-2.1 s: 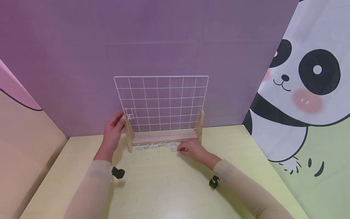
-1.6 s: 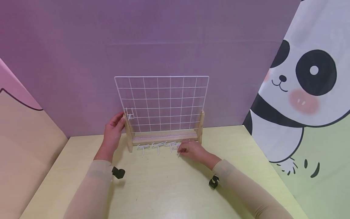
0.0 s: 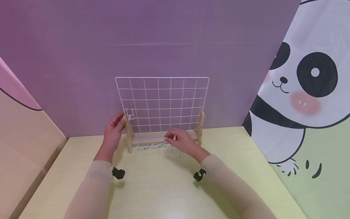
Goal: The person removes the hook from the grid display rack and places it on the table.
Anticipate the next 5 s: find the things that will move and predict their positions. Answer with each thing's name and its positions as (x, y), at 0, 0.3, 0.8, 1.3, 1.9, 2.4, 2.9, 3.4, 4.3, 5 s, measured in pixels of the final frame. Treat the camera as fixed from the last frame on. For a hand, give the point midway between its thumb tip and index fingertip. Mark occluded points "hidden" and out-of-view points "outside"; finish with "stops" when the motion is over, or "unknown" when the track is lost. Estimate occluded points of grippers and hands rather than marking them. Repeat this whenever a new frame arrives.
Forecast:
white wire hook: (130, 116) (130, 116) (130, 116) (130, 116) (130, 115) (130, 115) (129, 113) (129, 112) (141, 116) (150, 125)
right hand: (160, 139) (151, 131) (135, 122) (125, 120) (124, 121) (124, 120) (124, 117) (125, 115) (139, 118) (147, 126)

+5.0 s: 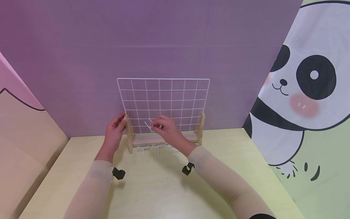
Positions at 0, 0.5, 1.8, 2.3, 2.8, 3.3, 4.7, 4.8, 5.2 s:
white wire hook: (150, 126) (154, 130) (160, 145) (160, 147) (160, 149) (160, 150) (160, 152) stops
right hand: (147, 127) (152, 131) (159, 144) (159, 147) (159, 148) (159, 148) (160, 154) stops

